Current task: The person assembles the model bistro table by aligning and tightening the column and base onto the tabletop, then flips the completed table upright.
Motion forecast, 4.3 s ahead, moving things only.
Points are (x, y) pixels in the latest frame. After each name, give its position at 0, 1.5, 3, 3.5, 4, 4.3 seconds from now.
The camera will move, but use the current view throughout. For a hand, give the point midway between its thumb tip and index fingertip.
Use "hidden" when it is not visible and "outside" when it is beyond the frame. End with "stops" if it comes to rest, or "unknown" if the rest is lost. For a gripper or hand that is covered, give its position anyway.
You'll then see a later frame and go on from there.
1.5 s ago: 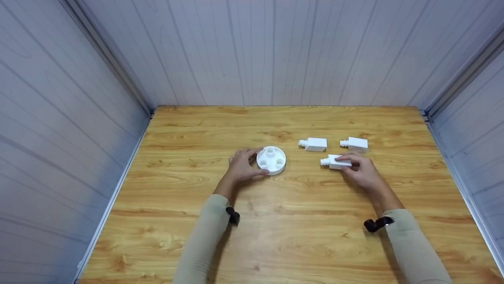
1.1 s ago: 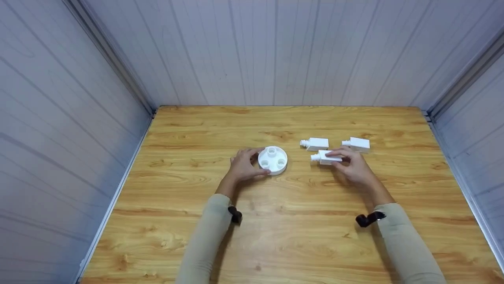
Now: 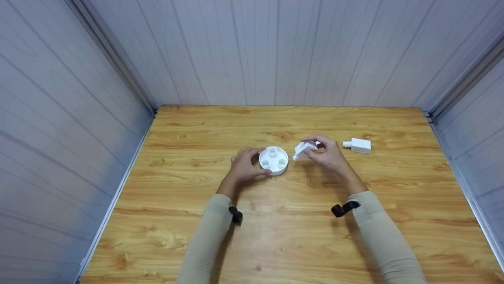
white square leg with threaded tip: (305, 149) (284, 156) (282, 156) (281, 153) stops
right hand: (301, 145) (278, 152) (277, 153) (275, 149) (278, 151) (280, 150)

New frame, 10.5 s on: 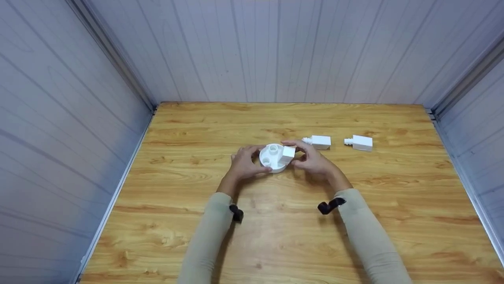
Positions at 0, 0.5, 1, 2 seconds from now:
right hand: (284, 152) (284, 153) (297, 147) (326, 139)

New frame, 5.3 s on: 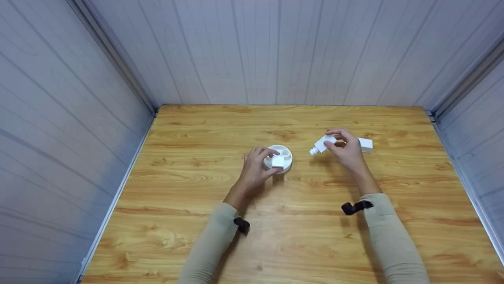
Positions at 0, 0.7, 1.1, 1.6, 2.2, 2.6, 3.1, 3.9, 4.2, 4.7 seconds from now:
white square leg with threaded tip: (278, 162) (275, 159) (274, 158) (270, 154) stops
white square leg with threaded tip: (324, 144) (320, 144) (316, 143) (311, 144) (299, 147) (296, 152) (292, 155) (292, 157) (290, 155) (290, 153)
left hand: (278, 160) (276, 158) (273, 156) (267, 151) stops
right hand: (323, 137) (320, 137) (315, 136) (310, 137) (295, 142) (290, 150) (286, 155) (289, 155) (285, 155) (282, 151)

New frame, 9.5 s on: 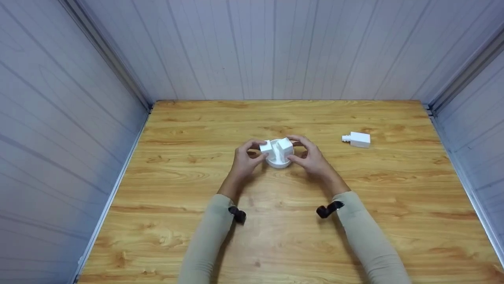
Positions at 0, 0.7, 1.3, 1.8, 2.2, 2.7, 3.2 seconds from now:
right hand: (284, 145) (286, 150) (287, 146) (284, 153) (284, 153) (285, 152) (306, 149)

